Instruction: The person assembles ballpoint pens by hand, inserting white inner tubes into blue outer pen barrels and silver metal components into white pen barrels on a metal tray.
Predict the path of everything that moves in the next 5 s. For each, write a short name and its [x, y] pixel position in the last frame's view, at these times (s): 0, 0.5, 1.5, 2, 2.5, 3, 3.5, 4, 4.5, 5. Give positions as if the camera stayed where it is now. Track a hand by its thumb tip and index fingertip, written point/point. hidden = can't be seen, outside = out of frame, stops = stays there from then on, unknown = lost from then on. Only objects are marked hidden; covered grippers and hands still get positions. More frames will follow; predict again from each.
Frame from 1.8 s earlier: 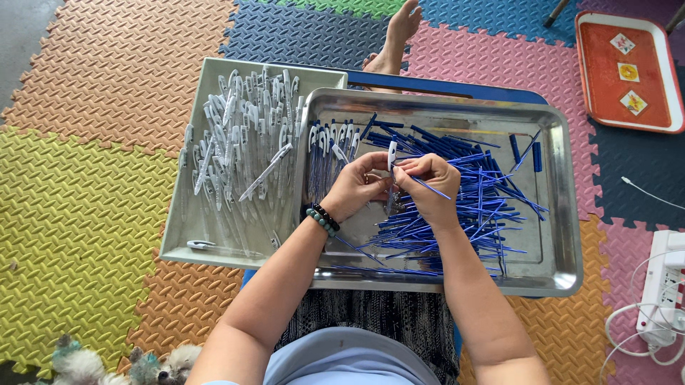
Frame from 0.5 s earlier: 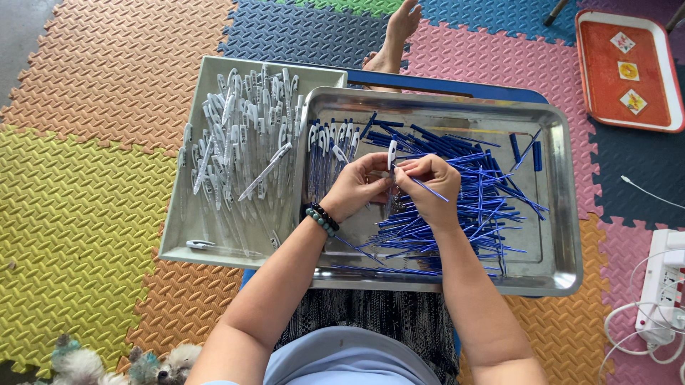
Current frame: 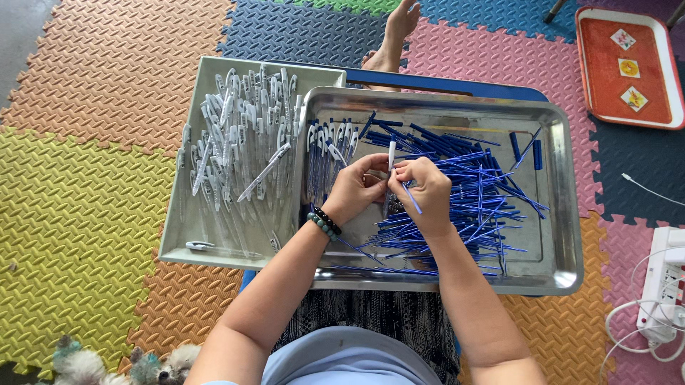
clear pen barrel with white clip: [390, 174] [393, 184] [397, 197] [397, 197] [397, 198] [397, 197] [398, 197] [396, 195] [395, 195] [379, 201]
left hand: [390, 183]/[391, 156] [395, 192]/[405, 169] [397, 208]/[408, 183] [397, 206]/[407, 183] [397, 209]/[408, 185] [398, 207]/[407, 184] [398, 207]/[407, 184] [398, 206]/[407, 182] [397, 205]/[408, 182] [391, 191]/[404, 175]
right hand: [391, 170]/[400, 183] [432, 142]/[427, 157] [430, 146]/[415, 149] [422, 152]/[415, 154] [421, 152]/[419, 158] [419, 153]/[414, 152] [422, 149]/[422, 156] [419, 154]/[414, 151] [422, 152]/[414, 146] [427, 150]/[424, 145]

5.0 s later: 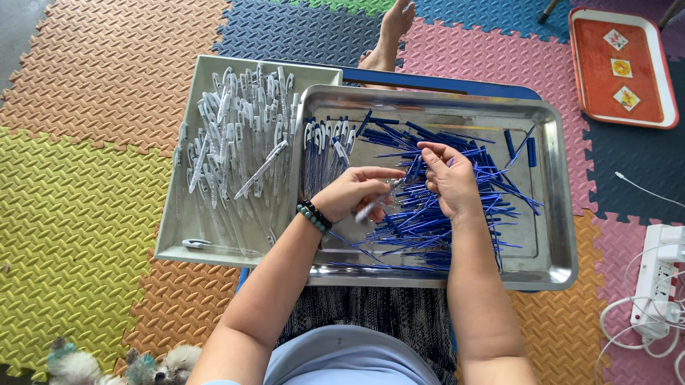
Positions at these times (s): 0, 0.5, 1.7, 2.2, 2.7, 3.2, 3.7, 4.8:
clear pen barrel with white clip: [377, 200] [366, 176] [358, 149] hidden hidden hidden hidden hidden
clear pen barrel with white clip: hidden hidden hidden [353, 177] [359, 173] [385, 162] [383, 167] [386, 172]
thin blue pen refill: hidden hidden hidden hidden hidden [405, 166] [431, 156] [425, 178]
left hand: [389, 190]/[402, 174] [372, 167]/[383, 164] [369, 159]/[368, 156] [279, 143]/[269, 111] [365, 176]/[357, 167] [387, 161]/[392, 150] [384, 163]/[389, 147] [392, 170]/[393, 151]
right hand: [425, 149]/[421, 144] [414, 148]/[405, 149] [408, 156]/[411, 148] [437, 142]/[428, 125] [397, 159]/[391, 148] [393, 179]/[395, 173] [400, 158]/[411, 153] [390, 165]/[402, 169]

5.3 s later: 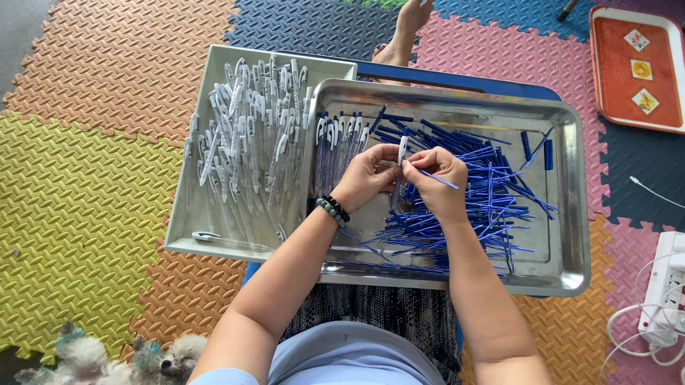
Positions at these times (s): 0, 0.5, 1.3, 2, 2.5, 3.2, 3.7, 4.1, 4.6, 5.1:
clear pen barrel with white clip: [399, 171] [400, 172] [406, 191] [407, 193] [405, 195] [405, 194] [397, 200] [376, 181] [371, 175] [365, 176]
thin blue pen refill: [435, 176] [452, 165] [460, 161] [467, 161] [468, 164] [468, 168] [481, 159] [478, 160] [430, 177] [448, 165]
left hand: [403, 168]/[404, 150] [406, 171]/[407, 150] [413, 191]/[420, 169] [412, 192]/[421, 171] [411, 195]/[421, 170] [411, 196]/[420, 169] [406, 197]/[422, 168] [393, 173]/[405, 169] [383, 166]/[397, 163] [382, 166]/[396, 162]
right hand: [401, 165]/[411, 168] [418, 156]/[432, 151] [428, 147]/[422, 155] [442, 144]/[431, 141] [432, 153]/[434, 143] [430, 151]/[437, 148] [451, 143]/[452, 136] [438, 144]/[444, 141] [407, 169]/[408, 165] [431, 159]/[434, 143]

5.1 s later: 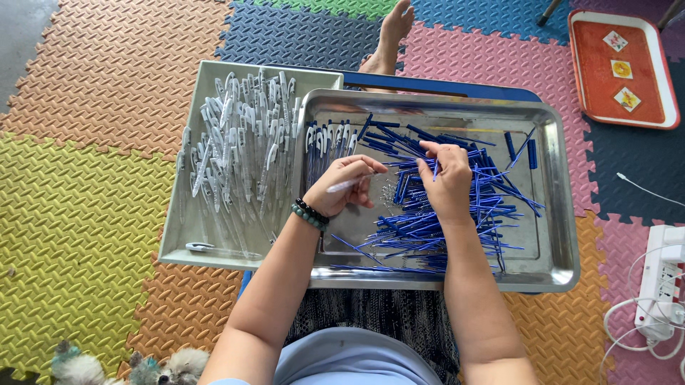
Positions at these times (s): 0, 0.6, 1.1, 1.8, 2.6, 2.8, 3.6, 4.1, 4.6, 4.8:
clear pen barrel with white clip: hidden [347, 161] [347, 161] [358, 160] [387, 170] stops
thin blue pen refill: [436, 168] [443, 145] [453, 150] [438, 165] [427, 181] [425, 184] [424, 182] [424, 180] [414, 186] [425, 186]
left hand: [371, 172]/[384, 167] [284, 143]/[269, 124] [336, 150]/[327, 148] [360, 160]/[352, 160] [391, 167]/[393, 152] stops
right hand: [419, 163]/[421, 147] [426, 147]/[433, 151] [422, 146]/[429, 149] [415, 155]/[422, 154] [393, 166]/[408, 174] [393, 167]/[408, 175] [392, 168]/[405, 174] [393, 165]/[406, 172] [389, 167]/[400, 174] [394, 167]/[407, 174]

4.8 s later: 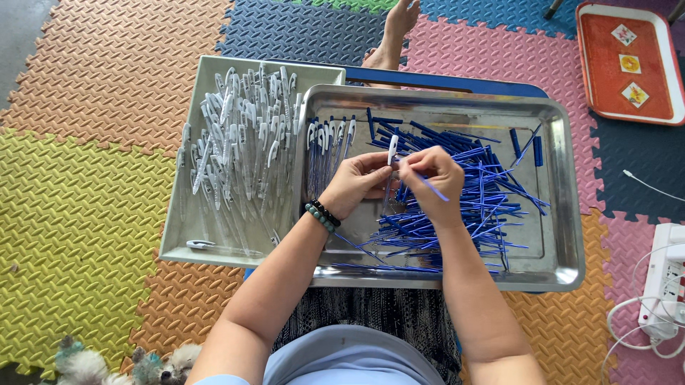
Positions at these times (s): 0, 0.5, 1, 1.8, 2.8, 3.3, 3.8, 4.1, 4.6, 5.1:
clear pen barrel with white clip: [390, 170] [397, 190] [398, 191] [396, 196] [373, 183] [371, 183] [366, 174] [362, 177] [373, 161] [365, 162]
thin blue pen refill: [428, 184] [450, 162] [456, 157] [464, 160] [441, 167] [438, 168] [432, 172] [443, 169] [453, 167] [468, 162]
left hand: [391, 168]/[395, 155] [402, 188]/[408, 171] [401, 191]/[409, 175] [401, 197]/[410, 181] [383, 173]/[397, 161] [387, 170]/[399, 165] [382, 166]/[392, 165] [379, 167]/[389, 165] [385, 164]/[393, 157] [382, 165]/[381, 132]
right hand: [397, 164]/[410, 172] [418, 146]/[417, 157] [427, 149]/[417, 149] [441, 143]/[428, 142] [409, 158]/[403, 166] [404, 161]/[402, 171] [395, 173]/[392, 171] [407, 164]/[403, 164] [422, 150]/[421, 153] [438, 144]/[438, 143]

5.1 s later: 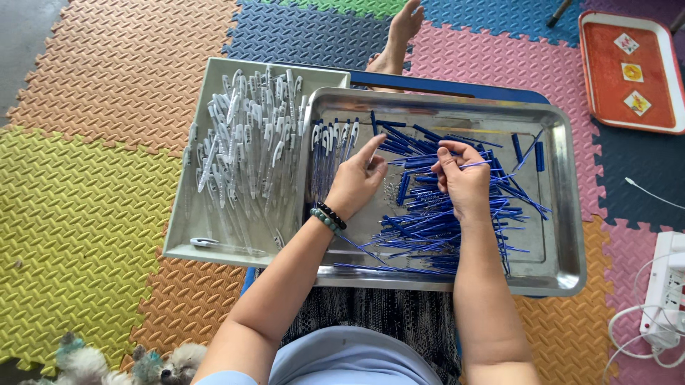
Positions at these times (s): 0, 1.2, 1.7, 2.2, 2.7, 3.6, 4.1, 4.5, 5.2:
clear pen barrel with white clip: [350, 150] [352, 149] [383, 150] [390, 158] [393, 160] [394, 162] [393, 163] [392, 161] [397, 179]
thin blue pen refill: [470, 165] [465, 149] [441, 153] [440, 157] [435, 169] [433, 168] [429, 170] [432, 173] [460, 132]
left hand: [384, 167]/[384, 135] [358, 154]/[348, 151] [384, 151]/[384, 141] [391, 155]/[395, 143] [400, 159]/[399, 138] [401, 162]/[399, 141] [399, 162]/[397, 142] [398, 159]/[397, 142] [405, 180]/[408, 159]
right hand: [440, 147]/[440, 146] [444, 144]/[443, 144] [408, 154]/[413, 152] [407, 149]/[421, 152] [401, 152]/[418, 159] [397, 152]/[414, 161] [396, 153]/[412, 162] [400, 152]/[416, 163] [455, 132]/[441, 156]

